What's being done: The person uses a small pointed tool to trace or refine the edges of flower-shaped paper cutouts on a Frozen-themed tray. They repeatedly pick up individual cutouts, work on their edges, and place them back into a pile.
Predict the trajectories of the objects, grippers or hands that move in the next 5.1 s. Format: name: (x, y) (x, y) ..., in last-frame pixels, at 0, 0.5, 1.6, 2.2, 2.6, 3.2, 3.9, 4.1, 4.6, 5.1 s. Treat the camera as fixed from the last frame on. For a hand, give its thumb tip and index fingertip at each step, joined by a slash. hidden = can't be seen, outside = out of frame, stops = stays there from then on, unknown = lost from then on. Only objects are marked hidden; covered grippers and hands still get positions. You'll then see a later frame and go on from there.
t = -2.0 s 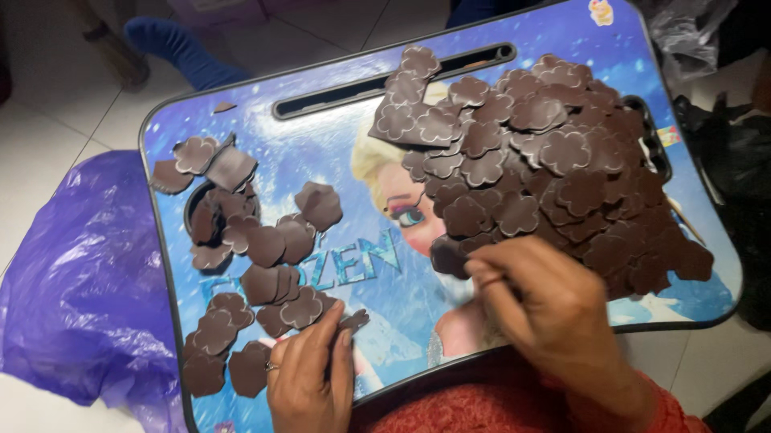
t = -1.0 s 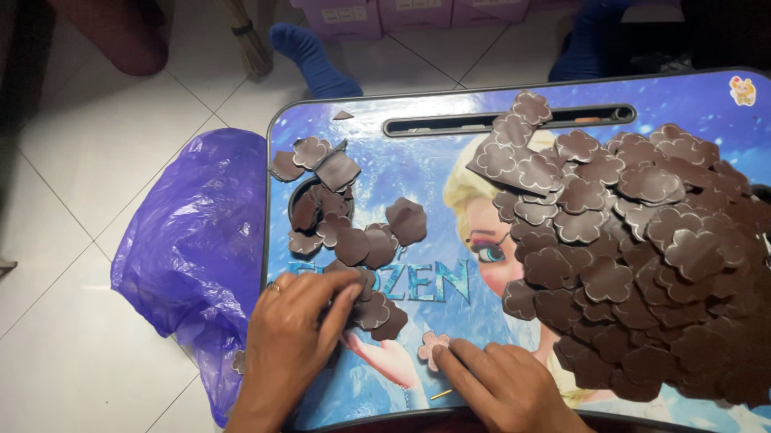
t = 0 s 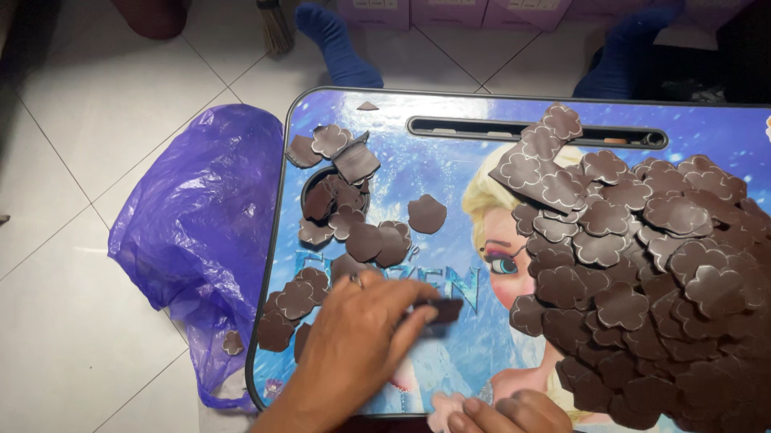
thin gold tracing tool: (472, 396) (512, 386) (469, 364) (467, 367) (463, 371) (486, 397) (486, 393) (486, 394) (484, 392) (483, 388)
beige flower template: (447, 411) (499, 380) (440, 364) stops
plain brown cutout: (442, 312) (451, 371) (448, 369) (448, 370) (448, 369) (453, 362) stops
left hand: (428, 319)/(427, 301) (441, 399)/(433, 350) (451, 390)/(422, 351) (421, 377)/(420, 352) (427, 374)/(422, 352) (431, 370)/(423, 357) (430, 376)/(428, 345) (426, 378)/(426, 345) (426, 381)/(425, 346) (427, 381)/(421, 351)
right hand: (460, 406)/(457, 404) (527, 383)/(531, 367) (456, 364)/(449, 339) (452, 361)/(447, 338) (450, 360)/(445, 339) (465, 374)/(468, 353) (467, 371)/(470, 352) (465, 373)/(468, 352) (453, 387)/(468, 355) (454, 384)/(469, 354)

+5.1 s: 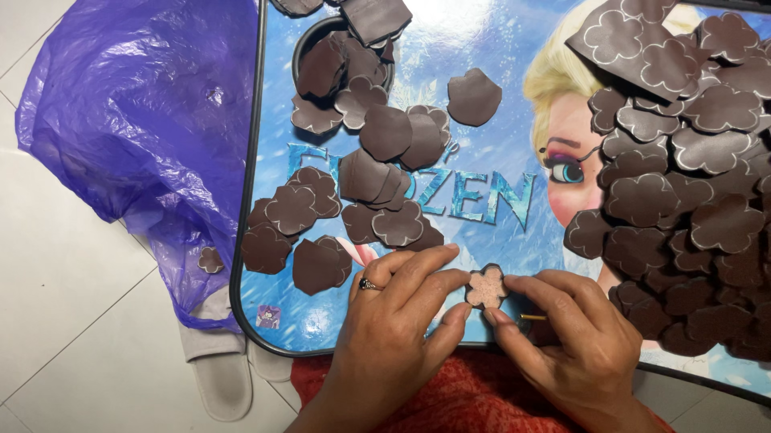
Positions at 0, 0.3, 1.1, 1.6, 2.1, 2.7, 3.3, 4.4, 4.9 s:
thin gold tracing tool: (532, 318) (532, 318) (533, 317) (538, 315) (533, 315) (532, 314) (586, 354) (538, 326) (526, 327)
left hand: (468, 310)/(464, 277) (460, 311)/(465, 274) (473, 313)/(468, 274) (472, 313)/(467, 279) (473, 314)/(468, 277) (478, 305)/(492, 274) (470, 338)/(484, 288) (475, 341)/(469, 297) (472, 342)/(463, 319)
right hand: (492, 312)/(517, 279) (495, 312)/(515, 279) (498, 311)/(517, 281) (497, 311)/(523, 283) (496, 311)/(519, 282) (499, 311)/(517, 283) (564, 345)/(552, 326) (503, 304)/(505, 301) (497, 310)/(498, 308)

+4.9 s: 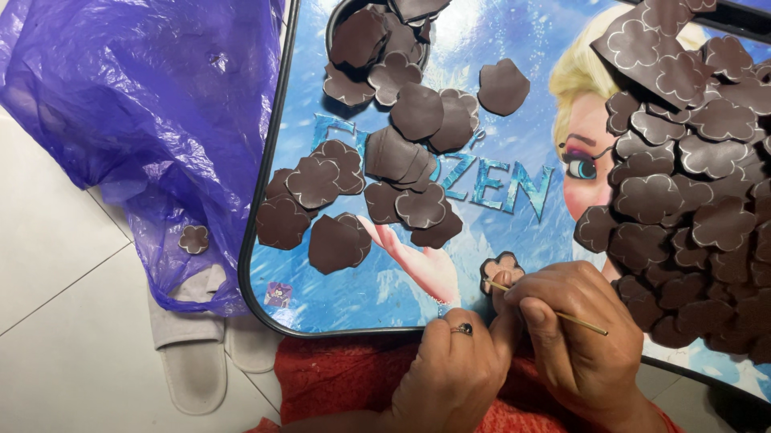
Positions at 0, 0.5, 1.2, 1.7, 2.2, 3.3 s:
thin gold tracing tool: (551, 309) (556, 312) (557, 298) (559, 292) (562, 295) (581, 288)
left hand: (484, 327)/(475, 305) (490, 327)/(483, 287) (486, 324)/(482, 288) (488, 327)/(488, 280) (492, 330)/(488, 278) (495, 309)/(504, 264)
right hand: (523, 292)/(521, 291) (528, 292)/(526, 291) (521, 273)/(521, 271) (533, 270)/(531, 275) (536, 273)/(534, 280) (557, 264)/(552, 271)

